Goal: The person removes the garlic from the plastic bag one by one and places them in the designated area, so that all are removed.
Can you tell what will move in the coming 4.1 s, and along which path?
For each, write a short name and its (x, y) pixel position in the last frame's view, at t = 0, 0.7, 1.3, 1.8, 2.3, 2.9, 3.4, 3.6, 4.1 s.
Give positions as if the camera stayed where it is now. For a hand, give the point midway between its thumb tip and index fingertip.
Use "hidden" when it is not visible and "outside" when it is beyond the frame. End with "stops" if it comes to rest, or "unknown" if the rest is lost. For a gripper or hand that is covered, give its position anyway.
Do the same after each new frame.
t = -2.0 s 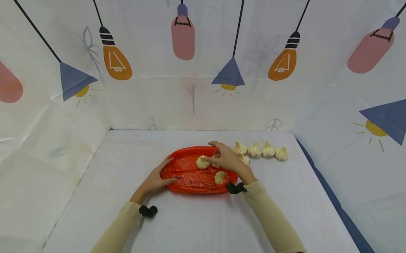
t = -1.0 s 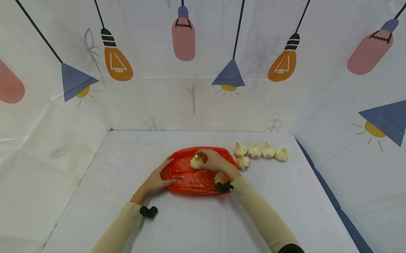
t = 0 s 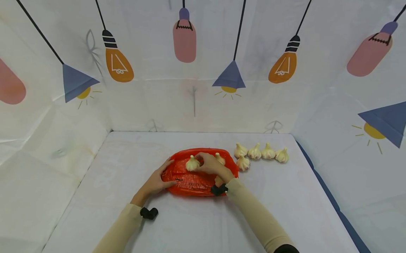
white garlic bulb: (192, 164) (191, 163) (197, 157) (208, 153) (227, 150) (246, 152) (256, 156) (257, 159) (258, 162)
right hand: (193, 166) (193, 165) (198, 158) (211, 156) (231, 153) (252, 156) (262, 161) (264, 163) (263, 166)

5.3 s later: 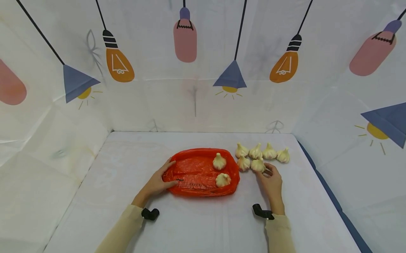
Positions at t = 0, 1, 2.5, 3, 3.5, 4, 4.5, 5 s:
white garlic bulb: (223, 181) (223, 181) (223, 181) (221, 181) (213, 180) (201, 177) (191, 171) (191, 171)
right hand: (263, 169) (266, 164) (225, 167) (224, 179) (214, 177) (200, 174) (191, 169) (190, 170)

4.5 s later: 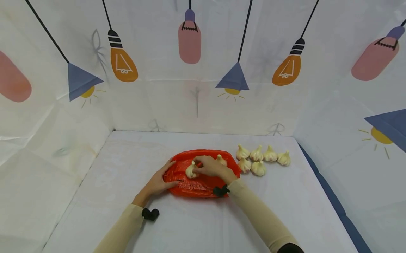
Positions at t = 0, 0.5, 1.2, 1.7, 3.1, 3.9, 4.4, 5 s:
white garlic bulb: (192, 171) (192, 171) (191, 171) (191, 170) (196, 163) (208, 154) (227, 150) (249, 149)
right hand: (192, 169) (191, 171) (193, 173) (193, 172) (198, 166) (212, 157) (232, 153) (255, 153)

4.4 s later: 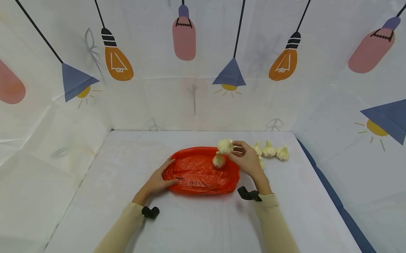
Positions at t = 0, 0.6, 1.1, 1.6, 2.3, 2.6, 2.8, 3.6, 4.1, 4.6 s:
white garlic bulb: (225, 147) (248, 145) (261, 149) (270, 156) (273, 161) (272, 164) stops
right hand: (230, 150) (253, 149) (267, 152) (276, 159) (279, 164) (278, 167) (278, 168) (279, 168) (281, 162) (274, 158)

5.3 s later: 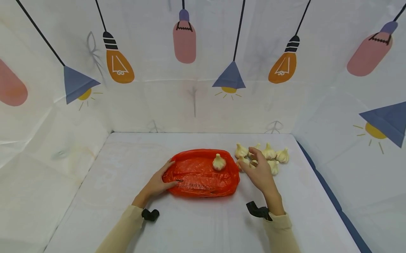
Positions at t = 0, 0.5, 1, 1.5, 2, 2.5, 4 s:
white garlic bulb: (219, 163) (219, 163) (218, 163) (213, 164) (201, 167) stops
right hand: (246, 156) (223, 157) (217, 158) (211, 161) (200, 164) (200, 166) (202, 169)

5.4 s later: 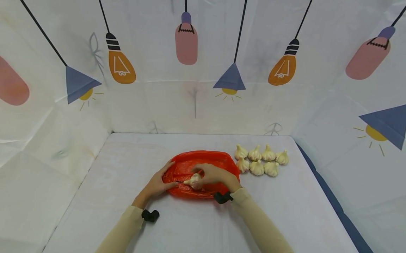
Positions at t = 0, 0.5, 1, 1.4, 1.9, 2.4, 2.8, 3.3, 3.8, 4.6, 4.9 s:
white garlic bulb: (195, 181) (192, 176) (197, 173) (199, 173) (201, 166) (207, 161) (218, 154) (230, 150) (248, 150) (269, 156) (277, 159)
right hand: (192, 181) (192, 178) (199, 176) (201, 175) (204, 169) (210, 164) (222, 157) (235, 153) (252, 155) (275, 161) (282, 163)

